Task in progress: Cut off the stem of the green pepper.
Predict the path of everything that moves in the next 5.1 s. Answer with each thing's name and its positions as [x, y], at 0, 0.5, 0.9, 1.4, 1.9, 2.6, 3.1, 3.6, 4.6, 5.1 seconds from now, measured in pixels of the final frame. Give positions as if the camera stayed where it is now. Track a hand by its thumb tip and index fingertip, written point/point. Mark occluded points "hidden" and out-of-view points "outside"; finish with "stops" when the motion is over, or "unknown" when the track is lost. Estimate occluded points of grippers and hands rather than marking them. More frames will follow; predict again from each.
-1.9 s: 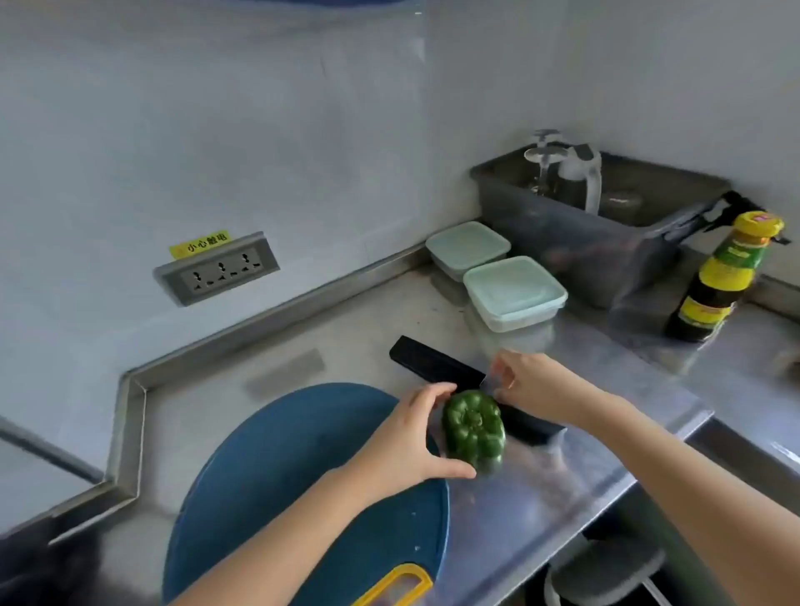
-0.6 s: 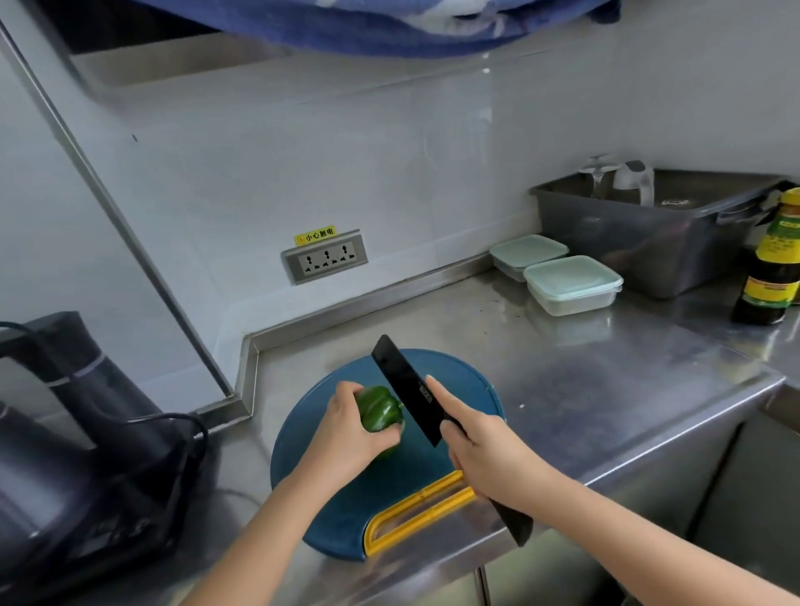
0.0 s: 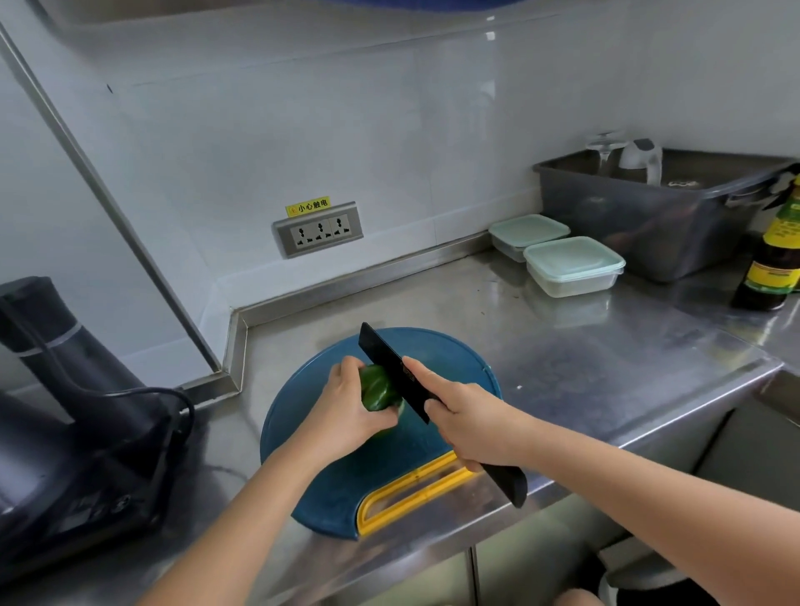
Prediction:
green bell pepper: [376, 387] [380, 387] [371, 390] [361, 401] [362, 401] [364, 407] [372, 399] [363, 402] [357, 404] [354, 402]
black kitchen knife: [430, 407] [422, 401] [421, 399] [476, 362] [455, 357] [437, 361] [410, 346] [473, 381] [460, 426] [451, 420]
left hand: [405, 406]/[373, 367] [407, 406]/[376, 368] [395, 411]/[368, 367] [381, 424]/[356, 373] [383, 423]/[358, 372] [384, 427]/[368, 378] [397, 431]/[372, 365] [366, 397]/[356, 371] [381, 416]/[352, 381] [377, 399]/[346, 382]
right hand: [426, 394]/[400, 348] [414, 392]/[393, 349] [420, 388]/[398, 350] [468, 358]/[458, 325] [454, 371]/[456, 346] [412, 394]/[433, 376] [395, 389]/[399, 336] [486, 391]/[504, 406] [492, 422]/[511, 451] [484, 434]/[496, 446]

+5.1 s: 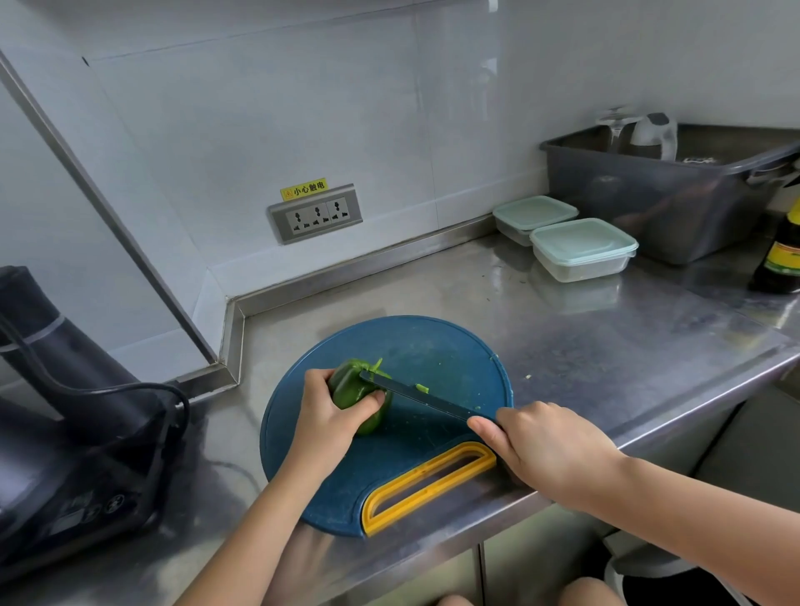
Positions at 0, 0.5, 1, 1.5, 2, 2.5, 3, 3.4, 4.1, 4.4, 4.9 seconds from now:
green bell pepper: [358, 395] [356, 393] [344, 381] [347, 379] [350, 378] [377, 373] [401, 377] [399, 384] [399, 384] [399, 384] [398, 366]
black kitchen knife: [459, 412] [454, 407] [486, 344] [457, 358] [457, 358] [457, 358] [457, 358] [457, 358] [457, 358] [457, 358] [464, 359]
green pepper stem tip: [421, 389] [421, 389] [421, 389] hidden hidden hidden [476, 325] [742, 427] hidden hidden hidden
small green stem piece: [376, 366] [417, 317] [417, 317] [417, 317] [417, 317] [442, 321] [478, 327] [764, 437] hidden hidden hidden
left hand: [381, 391]/[348, 374] [377, 391]/[343, 375] [371, 390]/[340, 355] [370, 384]/[343, 358] [367, 388]/[350, 359] [402, 396]/[379, 340] [429, 399]/[415, 342] [635, 486]/[628, 439] [652, 470]/[656, 421] [651, 454]/[654, 421] [425, 359]/[397, 332]
right hand: [498, 430]/[507, 440] [478, 414]/[510, 444] [467, 350]/[507, 353] [410, 392]/[418, 370] [424, 307]/[412, 298] [442, 313]/[428, 319] [485, 325]/[476, 323] [742, 438]/[743, 434] outside outside [508, 372]/[493, 330]

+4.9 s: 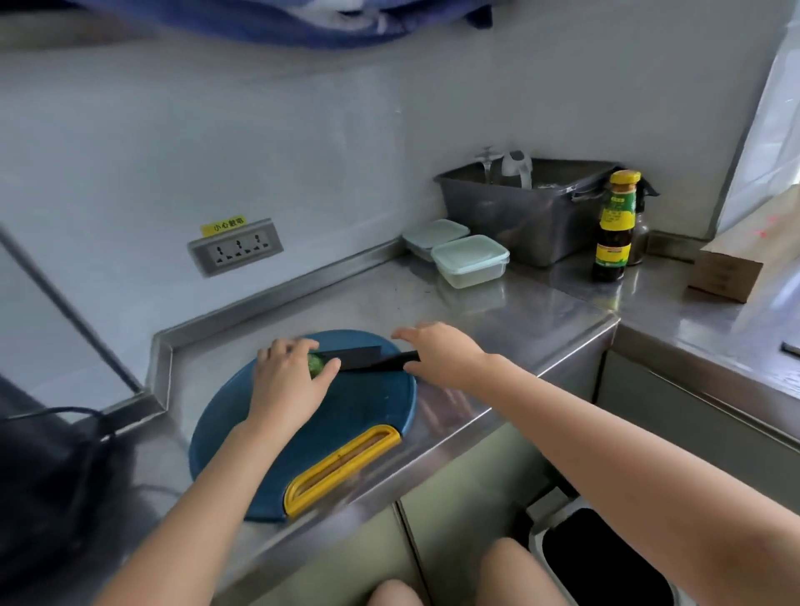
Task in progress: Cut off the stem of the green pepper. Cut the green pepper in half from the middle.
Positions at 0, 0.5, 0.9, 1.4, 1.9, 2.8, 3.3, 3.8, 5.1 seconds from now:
green bell pepper: [311, 366] [283, 383] [285, 385] [283, 391] [285, 392] [286, 394] [285, 395] [278, 395] [268, 387]
black kitchen knife: [380, 361] [379, 339] [340, 359] [314, 367] [325, 365] [316, 373] [307, 376] [297, 378] [272, 361]
left hand: [335, 358]/[312, 340] [298, 396]/[280, 366] [302, 392]/[283, 365] [297, 392]/[278, 369] [296, 391]/[278, 375] [293, 392]/[279, 375] [294, 391]/[280, 376] [282, 386]/[272, 371] [274, 370]/[268, 374]
right hand: [405, 361]/[393, 330] [382, 333]/[381, 311] [329, 342]/[305, 314] [350, 368]/[280, 323] [330, 373]/[321, 355] [322, 376]/[297, 342] [321, 387]/[288, 339] [330, 408]/[292, 346] [295, 387]/[272, 340]

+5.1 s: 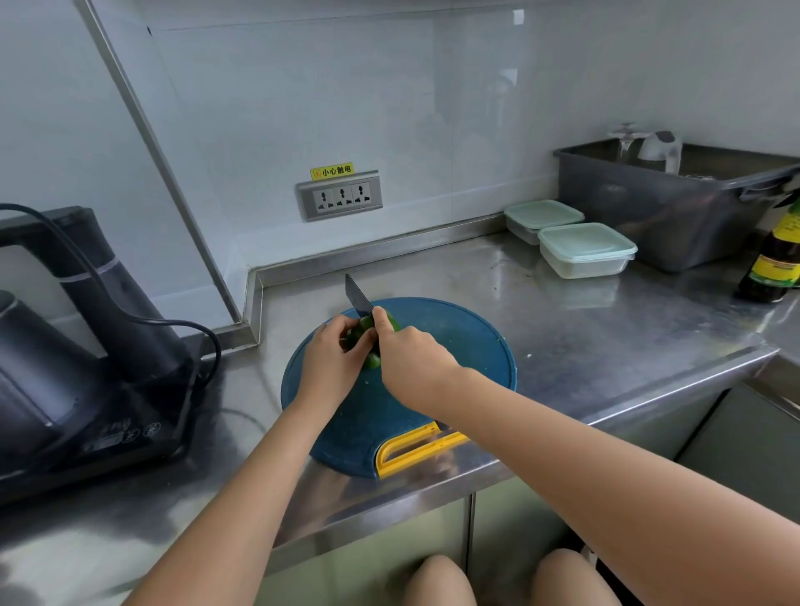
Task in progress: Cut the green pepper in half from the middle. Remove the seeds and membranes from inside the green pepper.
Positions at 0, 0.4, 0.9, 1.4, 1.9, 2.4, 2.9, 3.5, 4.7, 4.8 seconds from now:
green bell pepper: [365, 342] [353, 342] [353, 347] [340, 349] [402, 392] [401, 394] [397, 356] [597, 378] [763, 519] [758, 516]
black kitchen knife: [371, 317] [379, 358] [378, 355] [397, 342] [489, 266] [493, 307] [508, 319] stops
left hand: [373, 327]/[364, 329] [353, 325]/[349, 330] [351, 331]/[344, 326] [326, 344]/[332, 328] [437, 357]/[418, 308] [421, 350]/[401, 380] [379, 314]/[412, 354] [616, 428]/[591, 360] [758, 520]/[777, 490] [759, 517]/[768, 486]
right hand: [398, 348]/[379, 295] [413, 395]/[387, 330] [412, 386]/[387, 324] [403, 336]/[395, 309] [503, 284]/[509, 281] [495, 314]/[510, 305] [511, 326]/[530, 318] [600, 382]/[628, 384] [758, 503]/[749, 470] [756, 505]/[742, 463]

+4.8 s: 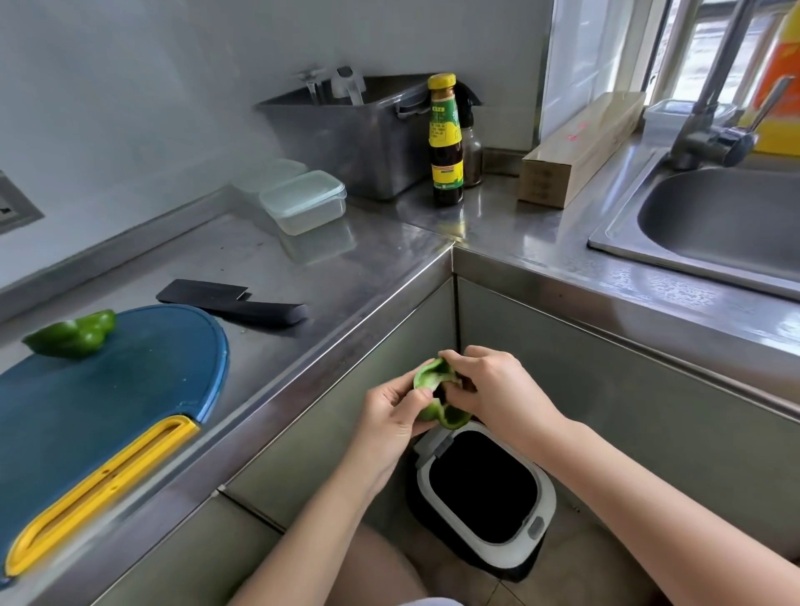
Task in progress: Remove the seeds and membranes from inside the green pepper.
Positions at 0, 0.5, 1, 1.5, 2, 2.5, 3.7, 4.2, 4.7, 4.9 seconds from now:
green bell pepper: [441, 392] [432, 397] [427, 410] [431, 413] [436, 415] [438, 416] [439, 409] [437, 419] [426, 418] [423, 424]
left hand: [434, 395]/[446, 363] [422, 399]/[438, 374] [417, 412]/[435, 397] [421, 420]/[433, 389] [434, 426]/[444, 381] [431, 427]/[445, 382] [436, 410]/[446, 376] [432, 419]/[450, 393] [413, 421]/[437, 388] [413, 433]/[432, 396]
right hand: [444, 382]/[435, 351] [443, 366]/[430, 357] [479, 413]/[477, 416] [445, 396]/[451, 390] [453, 400]/[467, 416] [435, 401]/[460, 401] [446, 399]/[446, 395] [467, 424]/[476, 421] [489, 418]/[472, 421] [495, 433]/[486, 440]

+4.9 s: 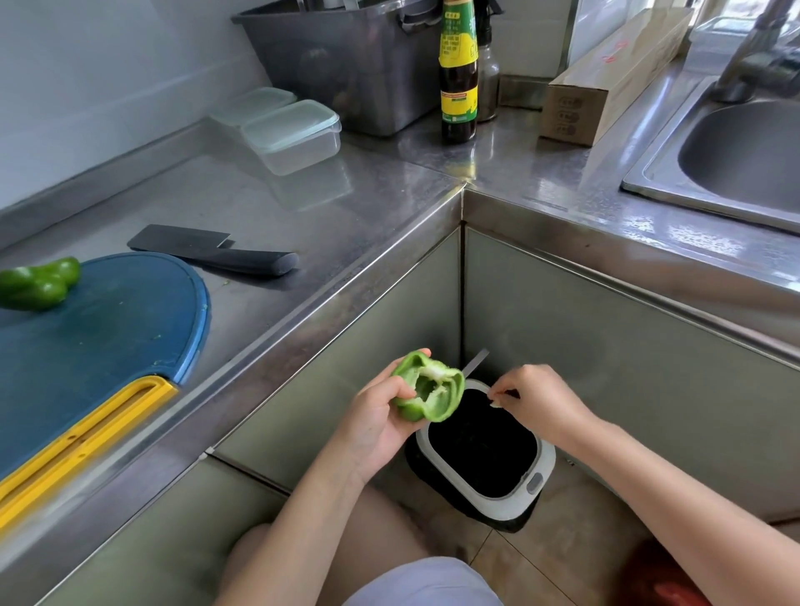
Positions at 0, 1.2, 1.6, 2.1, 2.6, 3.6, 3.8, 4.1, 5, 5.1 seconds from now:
green bell pepper: [428, 386] [450, 403] [447, 398] [424, 384] [425, 387] [444, 399] [426, 396] [422, 395] [453, 409] [456, 407]
left hand: [415, 395]/[438, 356] [455, 424]/[483, 383] [457, 425]/[480, 377] [422, 415]/[438, 362] [423, 420]/[436, 370] [441, 427]/[457, 379] [428, 418]/[437, 386] [394, 373]/[435, 389] [437, 378]/[475, 383] [438, 381]/[476, 382]
right hand: [502, 395]/[491, 401] [449, 422]/[450, 431] [451, 402]/[448, 417] [482, 367]/[472, 366] [481, 391]/[477, 384] [459, 378]/[452, 380] [495, 387]/[487, 387] [492, 393]/[487, 397] [448, 385]/[436, 384] [450, 380]/[438, 381]

